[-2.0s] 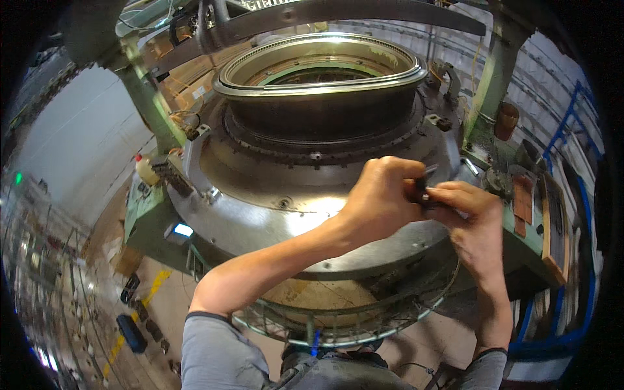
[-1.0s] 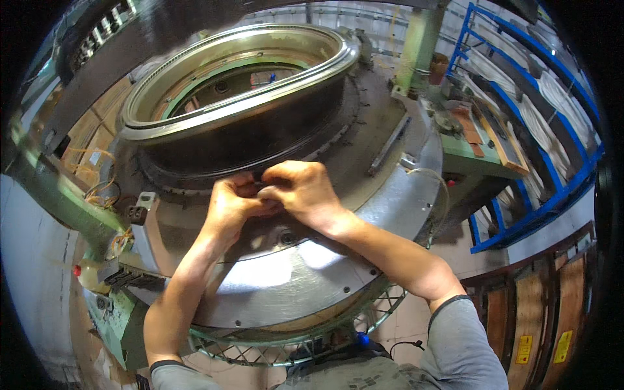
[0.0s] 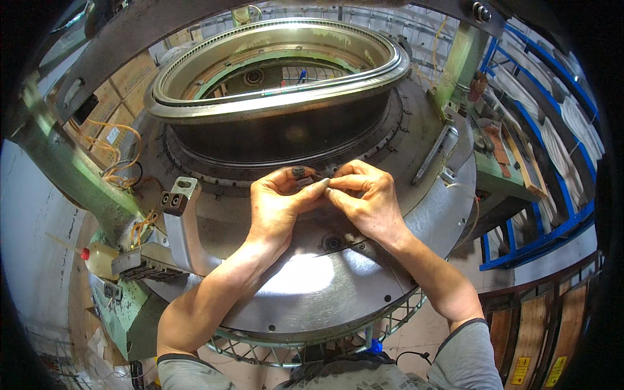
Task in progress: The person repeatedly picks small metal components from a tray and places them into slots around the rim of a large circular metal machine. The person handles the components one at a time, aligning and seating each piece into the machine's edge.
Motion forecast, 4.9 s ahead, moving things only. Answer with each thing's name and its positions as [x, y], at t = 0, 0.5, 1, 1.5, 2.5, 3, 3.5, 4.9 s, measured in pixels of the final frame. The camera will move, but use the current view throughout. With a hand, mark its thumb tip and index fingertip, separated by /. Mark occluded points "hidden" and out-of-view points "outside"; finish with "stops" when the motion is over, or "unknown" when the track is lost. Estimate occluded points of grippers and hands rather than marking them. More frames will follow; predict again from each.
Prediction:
small thin metal piece: hidden hidden [325, 184] [307, 99] [304, 93] hidden hidden hidden
small thin metal piece: hidden hidden hidden hidden hidden hidden [328, 176] [288, 93]
left hand: [320, 183]/[316, 174] [313, 180]/[313, 175] [310, 177]/[308, 171] [310, 177]/[308, 173] [317, 181]/[314, 176] [313, 178]/[312, 173] [308, 174]/[308, 169] [319, 179]/[318, 173]
right hand: [331, 192]/[328, 184] [329, 192]/[331, 185] [334, 188]/[336, 183] [314, 109]/[319, 113] [309, 109]/[313, 95] [328, 188]/[330, 180] [338, 177]/[341, 174] [287, 107]/[294, 98]

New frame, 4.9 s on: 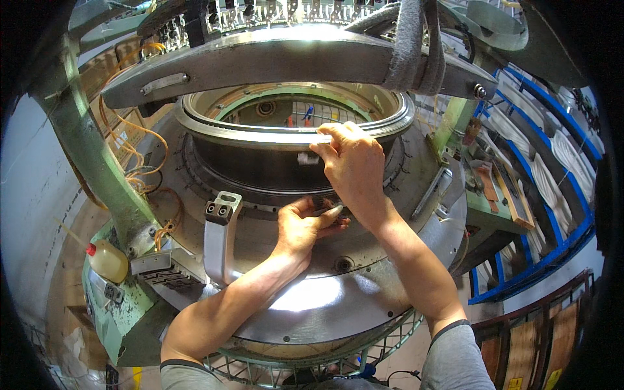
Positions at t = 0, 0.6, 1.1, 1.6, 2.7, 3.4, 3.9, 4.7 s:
bunch of small thin metal components: [330, 208] [347, 245] [345, 265] [339, 257] [330, 247] [331, 247] [331, 247] [317, 223]
small thin metal piece: hidden hidden hidden hidden [362, 220] [321, 142] hidden hidden
left hand: [335, 209]/[334, 204] [356, 246]/[354, 243] [355, 268]/[354, 263] [351, 262]/[351, 254] [341, 248]/[339, 243] [339, 249]/[339, 243] [340, 250]/[339, 244] [321, 220]/[319, 217]
right hand: [317, 144]/[323, 137] [345, 196]/[347, 198] [298, 209]/[299, 200] [305, 207]/[298, 199] [363, 223]/[366, 218] [321, 151]/[327, 158] [318, 150]/[326, 149] [333, 218]/[333, 216]

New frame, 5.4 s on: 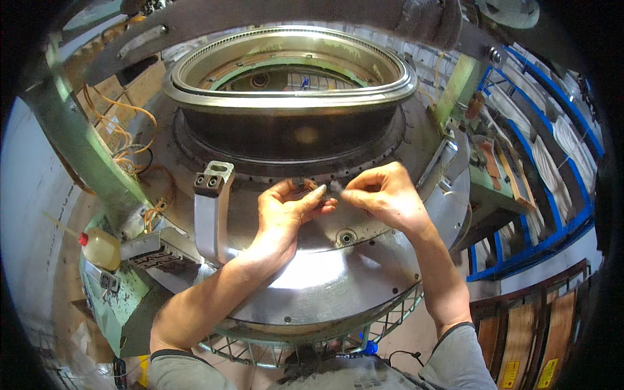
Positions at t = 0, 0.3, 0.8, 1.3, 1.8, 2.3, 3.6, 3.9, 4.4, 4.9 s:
bunch of small thin metal components: [314, 193] [313, 199] [316, 198] [317, 199] [314, 197] [313, 205] hidden [304, 205] [319, 219] [323, 215]
small thin metal piece: [336, 188] [310, 106] [301, 110] [302, 98] hidden hidden hidden hidden hidden hidden
left hand: [320, 190]/[318, 187] [323, 195]/[322, 192] [325, 197]/[327, 190] [326, 197]/[325, 191] [321, 194]/[319, 189] [322, 204]/[321, 197] [308, 219]/[317, 162] [327, 219]/[318, 193] [322, 228]/[325, 214] [327, 222]/[328, 209]
right hand: [345, 192]/[347, 190] [314, 116]/[321, 122] [301, 118]/[309, 123] [298, 107]/[308, 101] [325, 170]/[326, 159] [336, 209]/[331, 198] [314, 223]/[313, 208] [326, 213]/[323, 207] [471, 220]/[476, 221] [464, 209]/[457, 208]

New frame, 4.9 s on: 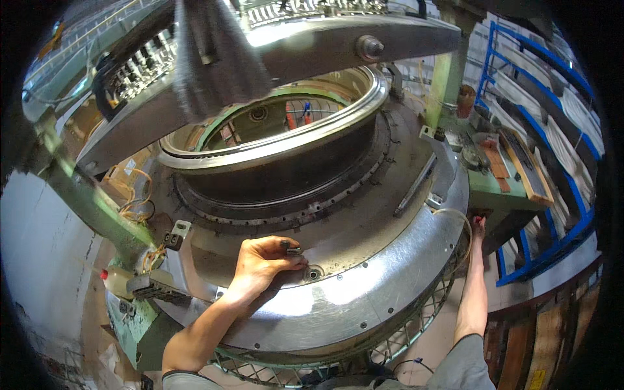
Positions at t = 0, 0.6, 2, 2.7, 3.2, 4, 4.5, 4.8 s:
bunch of small thin metal components: [293, 253] [291, 250] [232, 163] [229, 143] hidden hidden hidden hidden
left hand: [296, 259]/[297, 246] [293, 255]/[285, 243] [246, 174]/[235, 163] [231, 148]/[235, 142] [232, 149]/[234, 148] [227, 149]/[232, 146] [231, 150]/[234, 147] [234, 148]/[236, 146]
right hand: [479, 214]/[471, 215] [475, 216]/[462, 212] [238, 170]/[226, 154] [225, 140]/[227, 136] [244, 145]/[243, 139] stops

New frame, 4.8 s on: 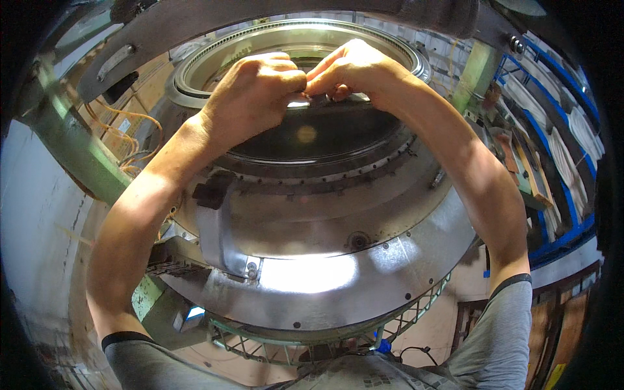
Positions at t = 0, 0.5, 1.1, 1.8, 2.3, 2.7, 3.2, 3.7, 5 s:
left hand: [292, 92]/[298, 88] [289, 91]/[297, 89] [290, 93]/[298, 96] [300, 91]/[304, 88] [312, 90]/[320, 87] [319, 92]/[324, 89] [319, 92]/[323, 87] [335, 88]/[346, 85] [341, 86]/[344, 82]
right hand: [306, 90]/[303, 86] [307, 91]/[304, 88] [311, 92]/[306, 86] [320, 91]/[312, 85] [329, 89]/[322, 84] [331, 88]/[326, 85] [331, 88]/[326, 84] [345, 88]/[337, 84] [350, 87]/[341, 82]

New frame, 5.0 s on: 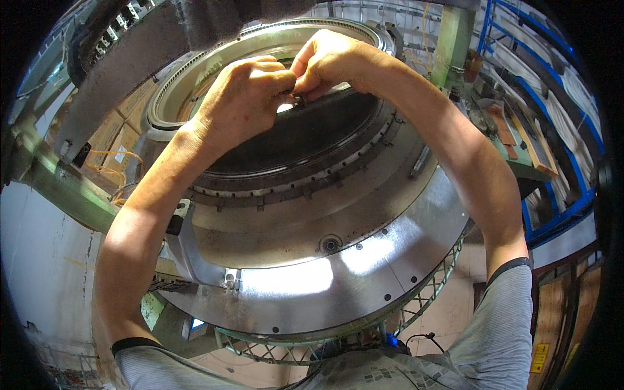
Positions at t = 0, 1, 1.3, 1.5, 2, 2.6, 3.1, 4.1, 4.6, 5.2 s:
bunch of small thin metal components: hidden hidden hidden [275, 97] [263, 104] [254, 105] [267, 101] [281, 98] [291, 92] [309, 86]
left hand: [283, 92]/[284, 88] [295, 89]/[301, 84] [297, 92]/[295, 85] [272, 102]/[274, 84] [255, 108]/[254, 90] [249, 110]/[250, 98] [260, 103]/[261, 90] [272, 101]/[272, 87] [287, 98]/[280, 83] [303, 89]/[297, 76]
right hand: [294, 91]/[286, 87] [310, 84]/[300, 80] [305, 105]/[293, 81] [296, 117]/[286, 90] [262, 133]/[262, 103] [254, 128]/[254, 107] [273, 122]/[269, 94] [279, 114]/[273, 93] [293, 116]/[284, 92] [308, 113]/[294, 80]

